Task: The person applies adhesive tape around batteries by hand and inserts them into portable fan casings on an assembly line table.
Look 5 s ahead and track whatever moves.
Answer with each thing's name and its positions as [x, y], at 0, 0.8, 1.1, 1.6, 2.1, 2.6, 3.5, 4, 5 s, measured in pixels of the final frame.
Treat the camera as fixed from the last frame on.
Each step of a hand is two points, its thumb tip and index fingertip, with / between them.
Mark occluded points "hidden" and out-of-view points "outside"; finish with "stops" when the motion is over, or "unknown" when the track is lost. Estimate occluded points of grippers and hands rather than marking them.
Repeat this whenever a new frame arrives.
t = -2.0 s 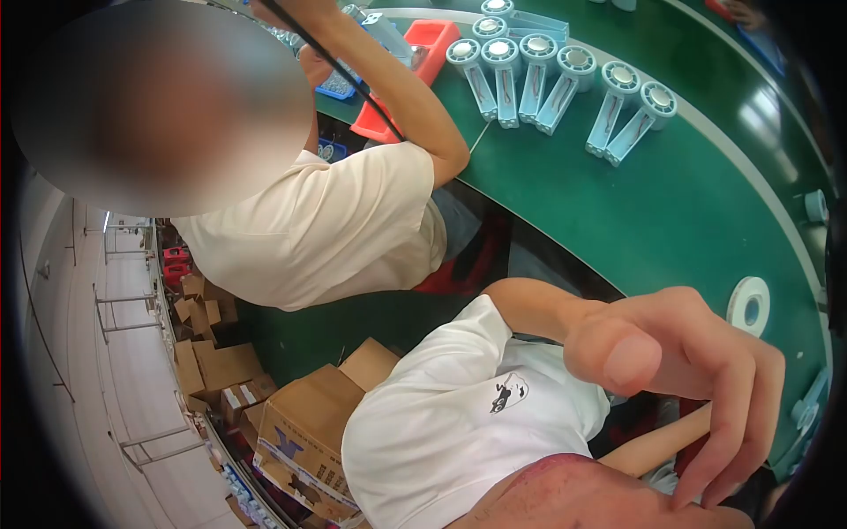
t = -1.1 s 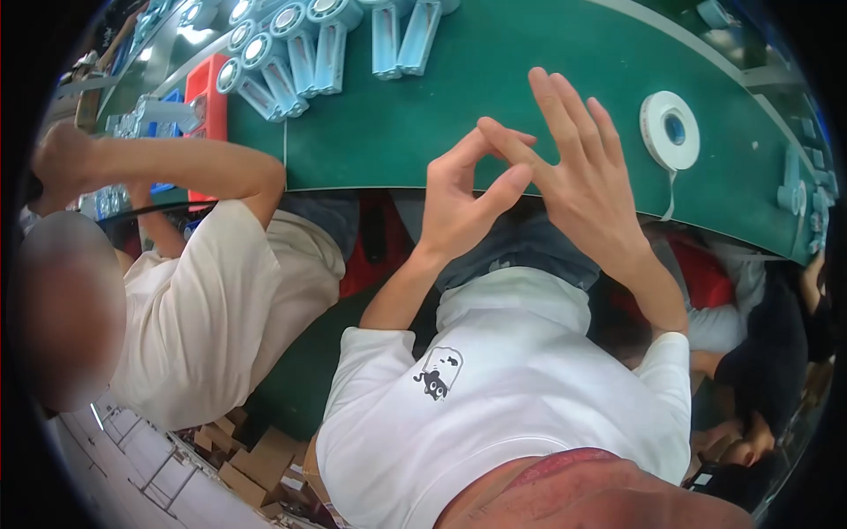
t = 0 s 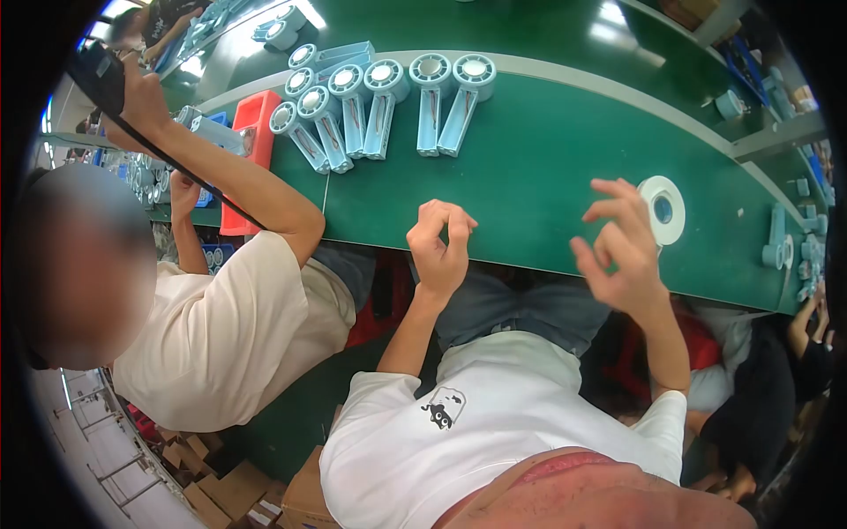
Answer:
left hand: [462, 210]/[466, 224] [473, 218]/[472, 227] [470, 218]/[473, 226] [477, 222]/[478, 230] [479, 218]/[479, 226] [480, 224]/[473, 234] [481, 225]/[467, 223] [489, 225]/[477, 222] [283, 122]/[274, 119]
right hand: [576, 251]/[603, 260] [577, 229]/[611, 258] [644, 296]/[677, 287] [755, 286]/[740, 243] [793, 337]/[806, 293] [477, 366]/[448, 363] [724, 216]/[724, 208] [695, 210]/[688, 188] [694, 247]/[692, 239]

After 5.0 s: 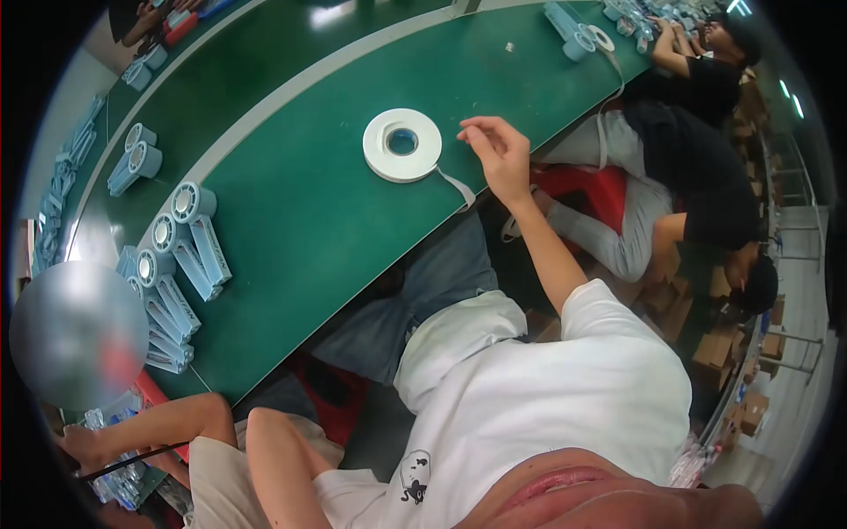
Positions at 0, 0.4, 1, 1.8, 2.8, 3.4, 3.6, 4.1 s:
pair of light blue fan casings: [135, 159] [135, 159] [135, 159] [135, 159] [206, 71] [242, 195] [230, 210] [241, 191]
right hand: [474, 126]/[466, 122] [464, 127]/[457, 123] [457, 127]/[452, 122] [226, 84]/[222, 58] [206, 52]/[216, 27] [239, 169]/[222, 133] [220, 191]/[207, 154] [358, 176]/[385, 205]

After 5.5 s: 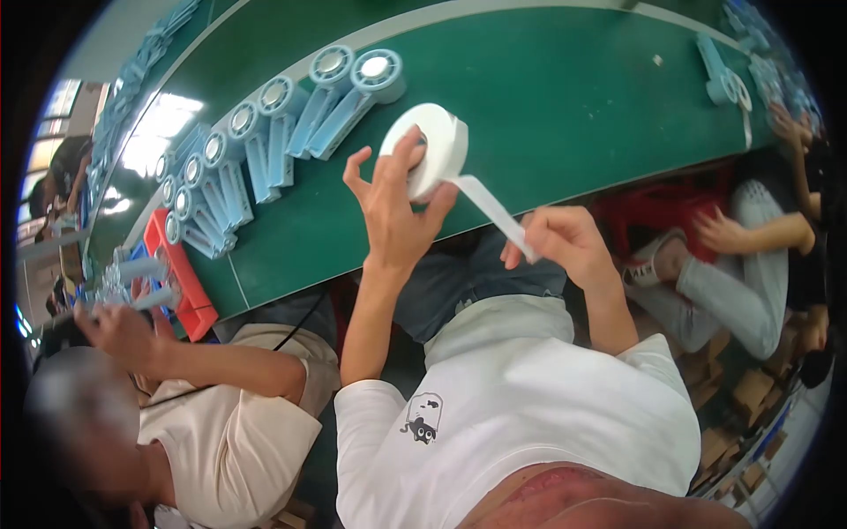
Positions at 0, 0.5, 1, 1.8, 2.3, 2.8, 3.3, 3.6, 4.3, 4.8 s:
white adhesive tape roll: [423, 152] [343, 209] [338, 198] [354, 195] [362, 198] [362, 199] [355, 198] [357, 191] [378, 182] [382, 183]
left hand: [440, 180]/[410, 130] [377, 246]/[326, 222] [368, 237]/[317, 206] [372, 246]/[339, 197] [385, 240]/[356, 194] [381, 243]/[356, 199] [371, 234]/[350, 194] [381, 229]/[359, 190] [396, 211]/[373, 174] [394, 218]/[371, 182]
right hand: [530, 235]/[530, 255] [402, 141]/[406, 143] [479, 138]/[525, 161] [500, 138]/[543, 167] [500, 137]/[544, 165] [498, 140]/[542, 170] [501, 135]/[537, 170] [507, 144]/[533, 178] [503, 145]/[530, 178] [501, 149]/[537, 181]

